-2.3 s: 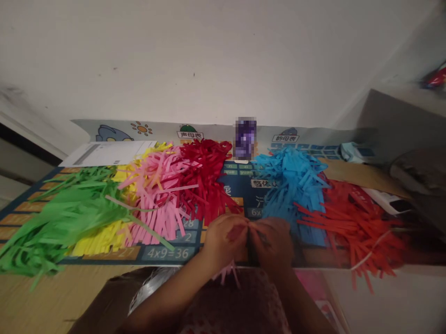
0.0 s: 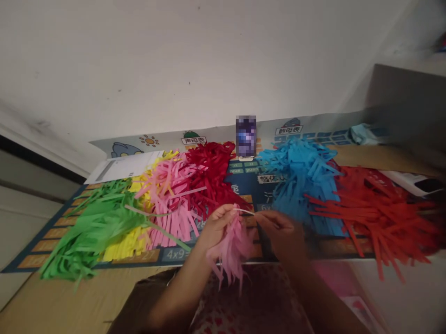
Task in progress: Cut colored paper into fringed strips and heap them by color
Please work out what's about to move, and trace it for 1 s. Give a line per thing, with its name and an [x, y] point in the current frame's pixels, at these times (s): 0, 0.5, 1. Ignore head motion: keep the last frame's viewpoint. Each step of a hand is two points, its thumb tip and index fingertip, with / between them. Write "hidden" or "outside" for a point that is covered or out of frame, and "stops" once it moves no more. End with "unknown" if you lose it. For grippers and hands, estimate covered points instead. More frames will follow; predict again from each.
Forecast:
right hand: [258, 214]/[256, 217] [261, 218]/[258, 225] [262, 221]/[258, 228]

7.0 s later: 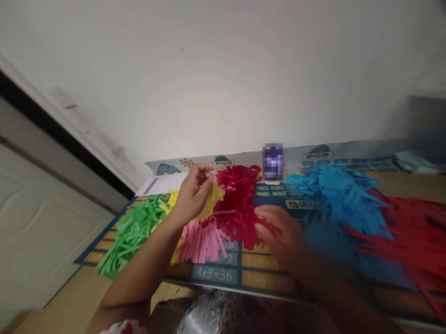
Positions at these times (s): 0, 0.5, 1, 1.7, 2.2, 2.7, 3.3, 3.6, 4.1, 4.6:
yellow fringed paper sheet: [212, 198] [237, 211] [253, 227] [267, 222] [291, 230] [309, 259] [271, 247] [280, 244] [298, 255] [280, 250]
left hand: [213, 180]/[213, 172] [237, 181]/[237, 175] [262, 203]/[259, 188] [254, 213]/[262, 209] [271, 243]/[286, 229] [306, 277]/[307, 259] [227, 239]/[236, 228] [277, 293]/[283, 263] [287, 275]/[292, 258] [252, 255]/[262, 239]
right hand: [260, 228]/[256, 217] [247, 211]/[246, 185] [268, 209]/[265, 212] [284, 219]/[277, 210] unknown

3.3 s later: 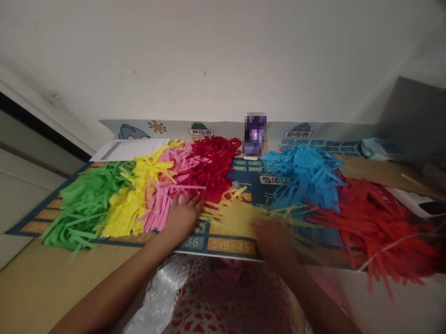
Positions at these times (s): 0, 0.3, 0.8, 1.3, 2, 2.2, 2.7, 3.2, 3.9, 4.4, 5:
yellow fringed paper sheet: [237, 219] [245, 217] [259, 225] [245, 221] [249, 218] [251, 219] [250, 217] stops
left hand: [195, 212]/[205, 201] [235, 258]/[244, 233] [246, 242]/[253, 228] [217, 226]/[229, 212] [241, 213]/[240, 217] [242, 216]/[241, 216] [239, 211]/[235, 214] [239, 211]/[235, 213] [239, 209]/[238, 206] [234, 217]/[242, 220] [234, 219]/[243, 216]
right hand: [259, 230]/[247, 228] [257, 237]/[247, 234] [302, 233]/[295, 213] [274, 229]/[264, 227] [262, 216]/[262, 222] [262, 215]/[265, 223] [261, 209]/[267, 218] [260, 207]/[266, 216] [261, 209]/[266, 214] [261, 229]/[259, 225] [265, 221]/[264, 224]

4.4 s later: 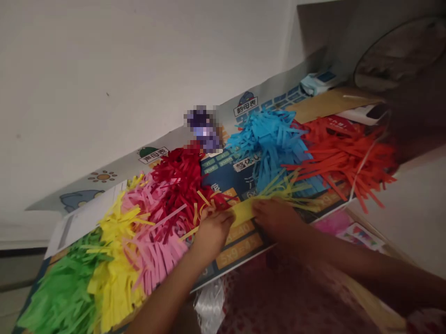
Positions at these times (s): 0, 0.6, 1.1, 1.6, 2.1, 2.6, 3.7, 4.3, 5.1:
left hand: [228, 224]/[237, 221] [229, 226]/[236, 217] [229, 222]/[232, 222] [231, 225]/[233, 225] [227, 214]/[224, 223] [227, 213]/[224, 223] [235, 216]/[232, 216] [233, 215]/[233, 222] [223, 215]/[223, 219]
right hand: [258, 219]/[254, 215] [258, 209]/[259, 212] [257, 209]/[259, 211] [256, 205]/[259, 207] [251, 200]/[259, 203] [251, 201]/[259, 204] [243, 207]/[244, 205] [256, 207]/[245, 204] [250, 202]/[255, 203]

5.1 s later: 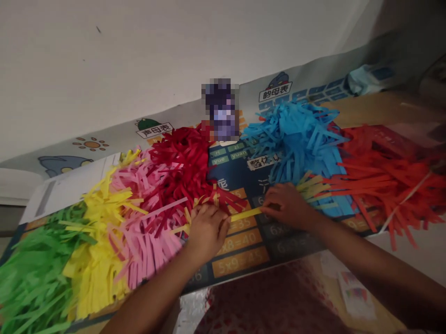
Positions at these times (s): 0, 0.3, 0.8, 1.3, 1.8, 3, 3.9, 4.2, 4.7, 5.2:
yellow fringed paper sheet: [245, 214] [245, 214] [247, 213] [246, 211] [247, 212] [250, 212] [236, 234] [239, 289] [252, 308] [216, 276]
left hand: [228, 219]/[226, 221] [228, 218]/[227, 221] [233, 221]/[239, 220] [241, 217]/[237, 218] [236, 218]/[235, 219] [237, 220]/[241, 218] [235, 228]/[242, 226] [235, 265]/[252, 258] [247, 267]/[258, 261] [218, 215]/[224, 221]
right hand: [260, 208]/[266, 209] [259, 206]/[267, 209] [262, 210]/[260, 212] [253, 204]/[257, 204] [256, 210]/[257, 211] [262, 203]/[261, 205] [247, 236]/[238, 226] [253, 271]/[239, 265] [262, 271]/[244, 258] [267, 166]/[261, 166]

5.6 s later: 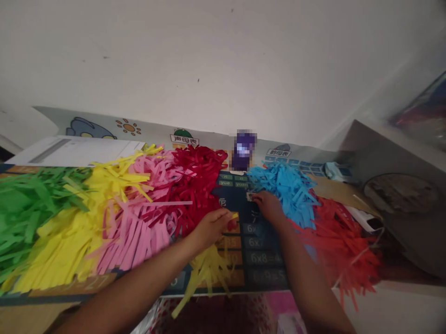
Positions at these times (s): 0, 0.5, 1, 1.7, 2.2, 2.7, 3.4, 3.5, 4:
yellow fringed paper sheet: [210, 258] [212, 262] [216, 254] [218, 251] stops
left hand: [237, 213]/[234, 226] [234, 211]/[232, 218] [232, 214]/[233, 218] [230, 211]/[232, 216] [233, 216]/[236, 217] [231, 218]/[234, 221] [234, 216]/[236, 217] [237, 221]/[238, 217] [235, 218]/[233, 224]
right hand: [255, 200]/[251, 198] [251, 199]/[249, 201] [239, 214]/[237, 215] [238, 215]/[238, 214] [238, 217]/[236, 216] [237, 218]/[233, 218] [238, 216]/[235, 216] [238, 216]/[237, 219] [240, 214]/[239, 218]

